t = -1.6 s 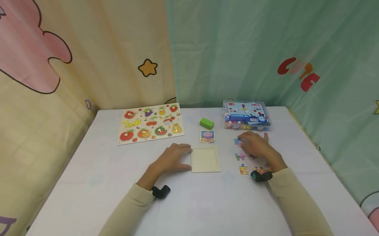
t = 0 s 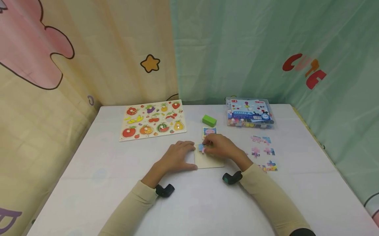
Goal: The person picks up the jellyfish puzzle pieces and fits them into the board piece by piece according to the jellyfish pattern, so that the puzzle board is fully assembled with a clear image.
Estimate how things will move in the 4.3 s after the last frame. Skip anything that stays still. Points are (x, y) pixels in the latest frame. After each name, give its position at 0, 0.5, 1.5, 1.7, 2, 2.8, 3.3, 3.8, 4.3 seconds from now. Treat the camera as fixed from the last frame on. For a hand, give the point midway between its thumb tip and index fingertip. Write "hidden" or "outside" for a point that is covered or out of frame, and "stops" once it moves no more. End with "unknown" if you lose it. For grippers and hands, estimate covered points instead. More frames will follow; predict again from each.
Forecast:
right hand: (203, 149) (200, 148) (200, 147) (211, 142) (245, 136) (258, 141) (258, 140) (258, 139) (251, 138)

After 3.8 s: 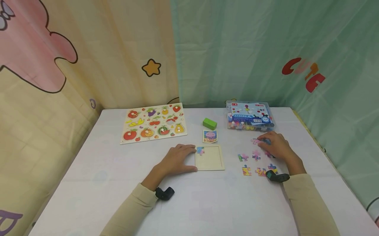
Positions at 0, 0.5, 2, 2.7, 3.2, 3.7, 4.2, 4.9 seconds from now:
pink jellyfish head jigsaw piece: (256, 142) (251, 140) (207, 150) stops
right hand: (258, 142) (252, 141) (209, 151) (208, 151) (208, 151) (234, 145) (269, 143) (269, 144)

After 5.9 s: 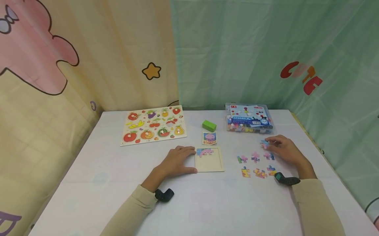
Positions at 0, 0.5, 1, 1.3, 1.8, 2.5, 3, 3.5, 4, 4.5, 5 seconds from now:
blue and pink corner jigsaw piece: (265, 144) (245, 142) (220, 151) (216, 152) stops
right hand: (266, 145) (245, 143) (221, 151) (216, 152) (216, 151) (215, 152) (214, 153) (214, 152) (226, 152) (249, 156) (244, 160)

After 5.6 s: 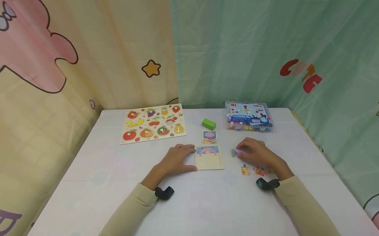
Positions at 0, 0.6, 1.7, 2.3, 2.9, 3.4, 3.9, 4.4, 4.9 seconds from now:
green and pink edge jigsaw piece: (236, 152) (202, 155) stops
pink and purple center jigsaw piece: (255, 154) (255, 154) (255, 154) (255, 154) (255, 154) (255, 154) (250, 151) (220, 151) (209, 156)
right hand: (237, 154) (203, 156) (201, 158) (209, 153) (256, 156) (257, 155) (252, 152) (221, 152) (210, 157)

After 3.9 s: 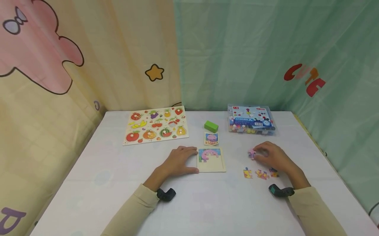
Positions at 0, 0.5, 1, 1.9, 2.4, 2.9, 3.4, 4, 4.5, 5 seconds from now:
pink and purple center jigsaw piece: (252, 154) (222, 153) (210, 158) stops
pink and blue edge jigsaw piece: (271, 158) (271, 158) (271, 158) (271, 158) (271, 158) (271, 158) (271, 157) (258, 154) (223, 156) (218, 158)
right hand: (254, 155) (223, 154) (211, 159) (208, 159) (219, 155) (268, 157) (273, 159) (259, 155) (225, 157) (217, 160)

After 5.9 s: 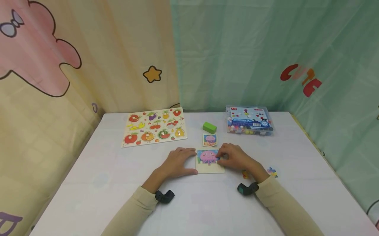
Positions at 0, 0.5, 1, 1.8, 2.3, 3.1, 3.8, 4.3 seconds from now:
yellow corner jigsaw piece: (245, 174) (245, 174) (245, 174) (246, 175) (246, 175) (225, 166) (202, 167) (202, 167)
right hand: (216, 162) (216, 161) (232, 167) (244, 177) (248, 178) (225, 168) (203, 169) (201, 168)

